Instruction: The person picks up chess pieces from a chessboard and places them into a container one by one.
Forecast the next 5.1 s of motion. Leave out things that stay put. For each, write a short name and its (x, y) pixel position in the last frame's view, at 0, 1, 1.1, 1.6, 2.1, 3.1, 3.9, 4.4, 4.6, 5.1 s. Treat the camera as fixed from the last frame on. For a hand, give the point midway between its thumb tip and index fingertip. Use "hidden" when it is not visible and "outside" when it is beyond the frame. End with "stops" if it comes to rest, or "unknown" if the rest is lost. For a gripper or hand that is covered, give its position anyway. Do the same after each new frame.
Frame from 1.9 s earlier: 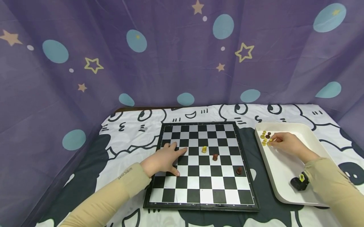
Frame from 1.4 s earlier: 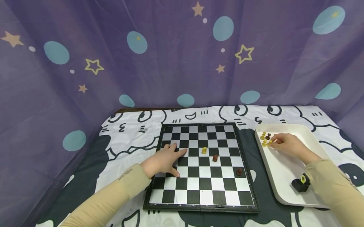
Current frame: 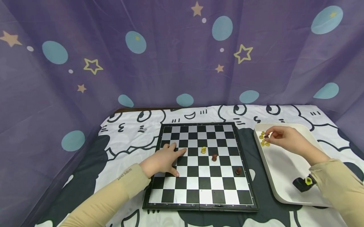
dark brown chess piece: (238, 171) (238, 171) (238, 171) (238, 171) (238, 170) (238, 170) (235, 164) (236, 160) (238, 157) (247, 148)
right hand: (262, 138) (240, 152) (236, 156) (232, 165) (232, 172) (233, 172) (232, 164) (233, 161) (234, 159) (244, 150)

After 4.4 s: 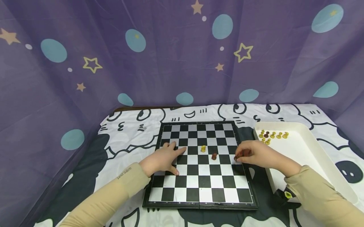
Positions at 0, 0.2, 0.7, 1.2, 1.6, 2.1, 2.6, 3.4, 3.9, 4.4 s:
dark brown chess piece: (236, 158) (238, 156) (247, 147) (262, 134) (273, 131) (276, 136) (276, 141) stops
right hand: (232, 160) (234, 158) (243, 149) (260, 136) (269, 132) (273, 137) (272, 141) (271, 143) (272, 141) (273, 138)

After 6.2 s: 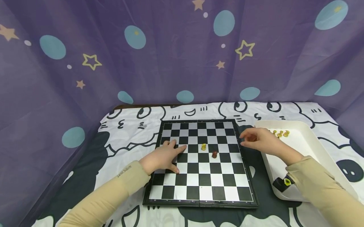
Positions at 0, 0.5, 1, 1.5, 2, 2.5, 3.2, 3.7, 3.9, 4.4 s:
reddish-brown chess piece: (214, 154) (214, 154) (214, 154) (215, 154) (214, 154) (214, 154) (214, 154) (215, 149) (218, 148) (225, 148)
right hand: (237, 142) (224, 146) (215, 151) (210, 154) (210, 155) (210, 155) (209, 155) (212, 150) (214, 149) (221, 149)

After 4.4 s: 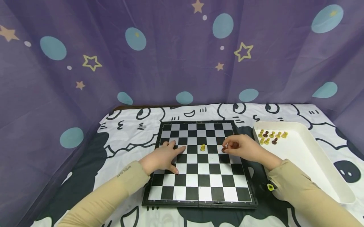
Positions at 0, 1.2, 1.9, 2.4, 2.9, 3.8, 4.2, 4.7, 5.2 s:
reddish-brown chess piece: (224, 149) (260, 134) (280, 134) (283, 138) (282, 140) stops
right hand: (220, 150) (257, 135) (276, 133) (279, 136) (277, 139) (280, 137) (277, 134) (269, 133) (254, 132)

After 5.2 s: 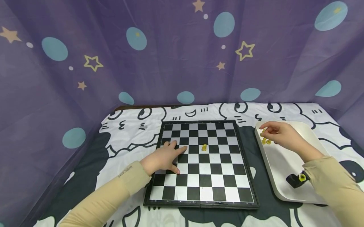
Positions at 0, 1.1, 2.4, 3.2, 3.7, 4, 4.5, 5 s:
yellow chess piece: (204, 148) (204, 148) (204, 147) (204, 148) (203, 148) (203, 146) (209, 143) (224, 142)
right hand: (256, 132) (216, 135) (200, 147) (198, 148) (198, 148) (198, 146) (204, 143) (220, 141)

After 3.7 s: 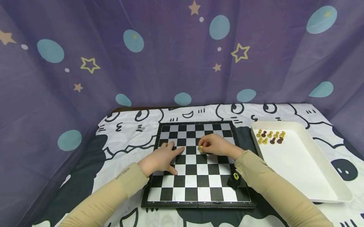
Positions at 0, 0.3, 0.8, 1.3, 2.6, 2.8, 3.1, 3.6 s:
yellow chess piece: (201, 149) (201, 147) (207, 144) (221, 142) (283, 133) (285, 134) (286, 138) (286, 140)
right hand: (195, 149) (195, 147) (202, 144) (217, 142) (278, 130) (281, 132) (284, 136) (283, 138)

